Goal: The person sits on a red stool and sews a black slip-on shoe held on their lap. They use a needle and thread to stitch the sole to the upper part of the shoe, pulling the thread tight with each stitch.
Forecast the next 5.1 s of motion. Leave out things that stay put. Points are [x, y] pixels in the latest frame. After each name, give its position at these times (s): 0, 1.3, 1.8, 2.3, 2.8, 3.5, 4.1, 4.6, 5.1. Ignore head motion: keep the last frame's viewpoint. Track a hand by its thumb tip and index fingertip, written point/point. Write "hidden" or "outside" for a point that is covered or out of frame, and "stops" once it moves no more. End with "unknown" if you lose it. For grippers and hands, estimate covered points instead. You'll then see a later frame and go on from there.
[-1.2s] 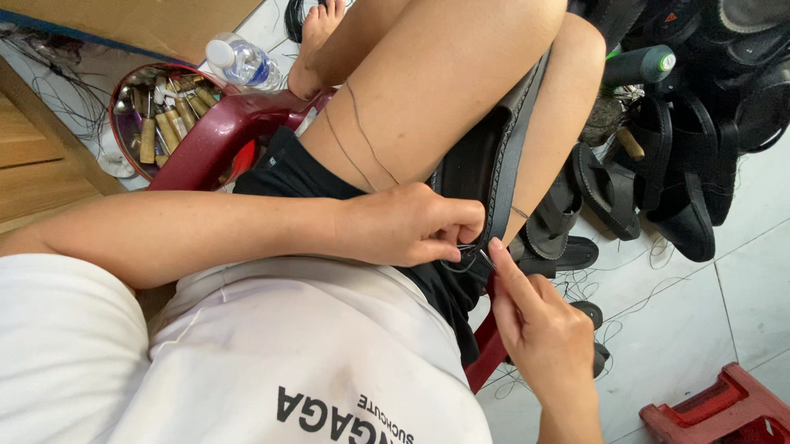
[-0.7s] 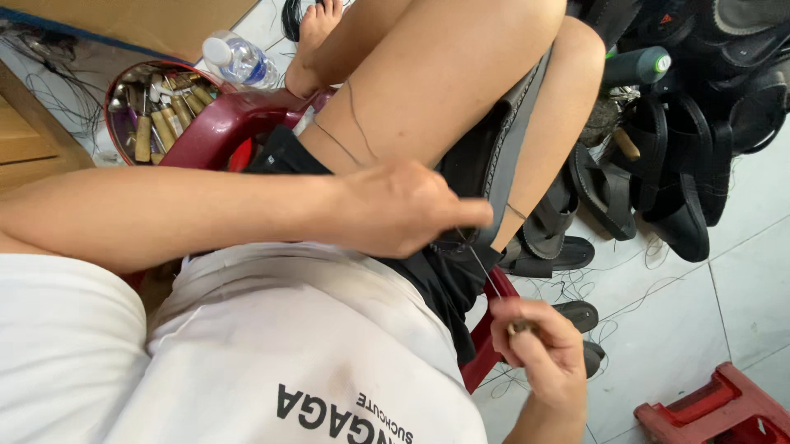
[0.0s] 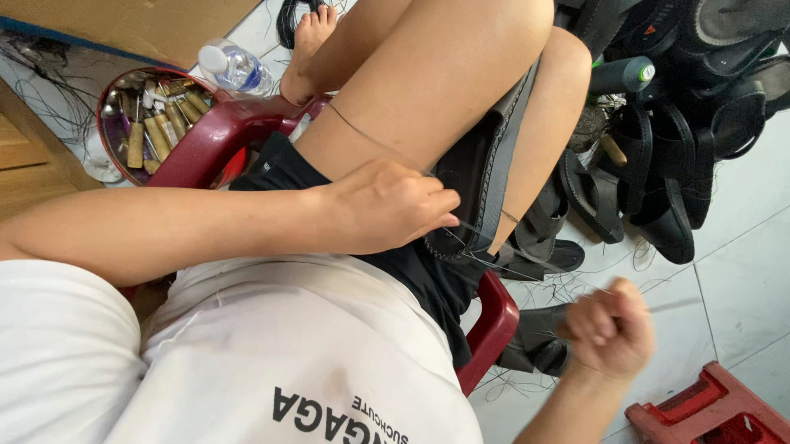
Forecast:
black slip-on shoe: [485, 166] [492, 154] [477, 183] [491, 162] [481, 156] [472, 185] [475, 181] [481, 183] [474, 180]
wooden-handled stitching awl: [580, 327] [507, 228] [477, 272] [457, 300] [455, 300] [460, 305] [481, 345] [493, 320] [545, 325]
dark sewing thread: [481, 241] hidden [369, 226] [417, 265] [423, 276] [332, 192] [438, 291] [428, 273] [419, 277]
right hand: [600, 297]/[606, 322] [473, 220]/[534, 159] [458, 276]/[482, 235] [462, 319]/[456, 290] [457, 313]/[454, 301] [451, 312]/[465, 288] [466, 337]/[459, 337] [447, 291]/[449, 277] [509, 321]/[521, 295]

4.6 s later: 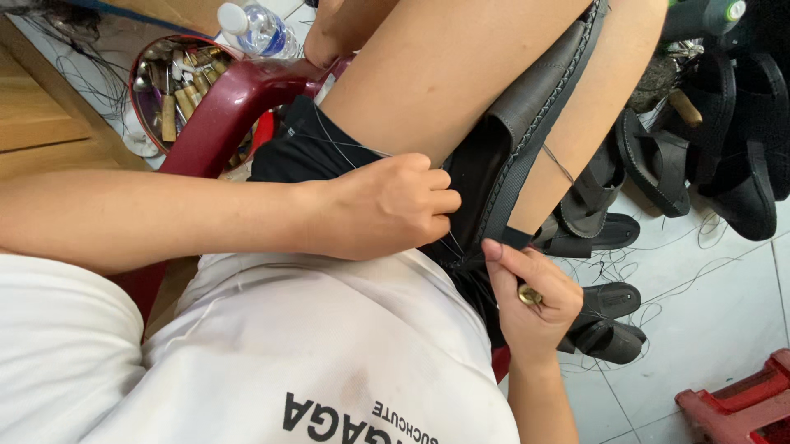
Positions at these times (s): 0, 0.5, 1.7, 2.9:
wooden-handled stitching awl: [528, 295] [588, 300] [495, 273] [490, 269]
dark sewing thread: [454, 244] [445, 249] [436, 206] [448, 244]
left hand: [435, 222]/[426, 234] [401, 253]/[367, 245] [499, 104]/[485, 107] [446, 220]/[417, 231]
right hand: [476, 264]/[477, 248] [546, 295]/[561, 267] [505, 297]/[492, 260] [496, 287]/[494, 272]

